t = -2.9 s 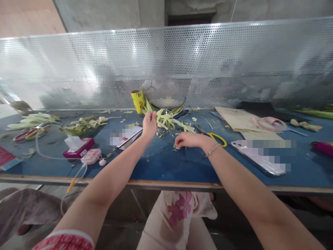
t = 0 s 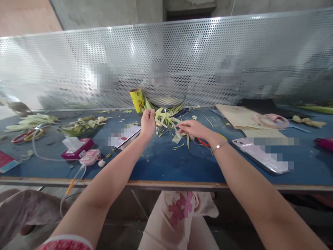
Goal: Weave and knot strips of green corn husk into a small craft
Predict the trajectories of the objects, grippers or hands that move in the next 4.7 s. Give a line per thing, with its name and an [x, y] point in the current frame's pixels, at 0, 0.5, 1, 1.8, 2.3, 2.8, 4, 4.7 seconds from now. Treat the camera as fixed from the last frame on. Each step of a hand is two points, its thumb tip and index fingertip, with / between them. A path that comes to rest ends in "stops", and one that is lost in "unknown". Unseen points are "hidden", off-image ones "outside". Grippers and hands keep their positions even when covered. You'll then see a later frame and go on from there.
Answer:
woven green corn husk strips: [164, 120] [168, 123] [172, 122] [173, 122] [170, 121] [177, 123] [174, 122] [171, 122]
right hand: [180, 126]/[176, 126] [173, 118]/[171, 125] [176, 116]/[177, 123] [185, 112]/[181, 114] [182, 113]/[179, 116] [191, 109]/[186, 111] [178, 116]/[176, 123] [175, 116]/[171, 123]

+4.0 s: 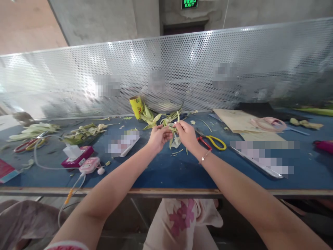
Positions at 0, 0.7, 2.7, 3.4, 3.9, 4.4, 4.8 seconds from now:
woven green corn husk strips: [173, 128] [170, 128] [167, 127] stops
right hand: [176, 122]/[175, 129] [173, 123]/[170, 129] [171, 125]/[173, 132] [173, 121]/[171, 128] [169, 124]/[168, 129] [173, 123]/[171, 128] [172, 123]/[172, 129]

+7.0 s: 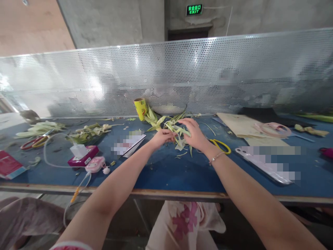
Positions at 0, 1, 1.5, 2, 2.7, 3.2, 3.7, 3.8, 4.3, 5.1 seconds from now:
left hand: [178, 134]/[173, 139] [175, 128]/[171, 130] [177, 130]/[174, 131] [181, 136]/[177, 134] [172, 124]/[168, 129] [174, 127]/[171, 128] [177, 133]/[175, 134] [178, 136]/[174, 136] [180, 138]/[176, 137] [178, 128]/[174, 135]
right hand: [183, 134]/[177, 122] [176, 135]/[173, 134] [177, 132]/[176, 133] [176, 131]/[179, 132] [174, 132]/[173, 132] [181, 125]/[177, 124] [179, 128]/[176, 128] [178, 129]/[176, 130] [176, 132]/[176, 135] [184, 122]/[184, 128]

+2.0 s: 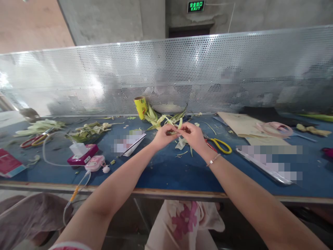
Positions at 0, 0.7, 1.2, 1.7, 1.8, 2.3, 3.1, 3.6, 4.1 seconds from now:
left hand: [181, 135]/[177, 133] [172, 123]/[168, 128] [174, 126]/[172, 127] [178, 132]/[175, 133] [179, 135]/[175, 135] [181, 137]/[176, 136] [179, 127]/[174, 134] [182, 133]/[178, 137] [177, 132]/[176, 134]
right hand: [177, 130]/[180, 131] [175, 131]/[174, 131] [181, 124]/[178, 123] [180, 127]/[177, 127] [179, 128]/[176, 129] [176, 131]/[177, 134] [185, 121]/[185, 127] [182, 124]/[180, 125] [177, 131]/[178, 133]

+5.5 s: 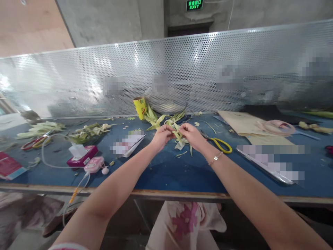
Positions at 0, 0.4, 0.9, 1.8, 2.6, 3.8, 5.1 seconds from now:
left hand: [172, 134]/[172, 131] [175, 132]/[173, 130] [179, 135]/[176, 131] [181, 139]/[177, 134] [181, 134]/[174, 131] [178, 129]/[173, 132] [179, 132]/[174, 132]
right hand: [178, 129]/[181, 131] [178, 130]/[179, 132] [178, 128]/[180, 131] [183, 123]/[181, 128] [182, 124]/[184, 127] stops

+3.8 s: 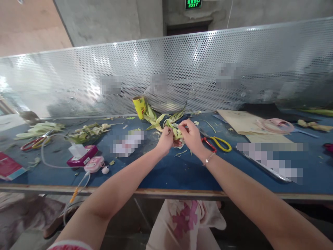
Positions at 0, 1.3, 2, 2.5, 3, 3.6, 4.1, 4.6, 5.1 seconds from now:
woven green corn husk strips: [176, 132] [178, 133] [174, 130] [169, 131] [170, 129] [179, 130] [168, 127] [177, 127] [173, 127]
right hand: [179, 126]/[180, 128] [180, 125]/[181, 127] [174, 129]/[176, 131] [174, 132]/[176, 135] [178, 130]/[178, 132] [186, 122]/[187, 126] [179, 125]/[179, 128] [191, 118]/[191, 122] [180, 123]/[178, 135]

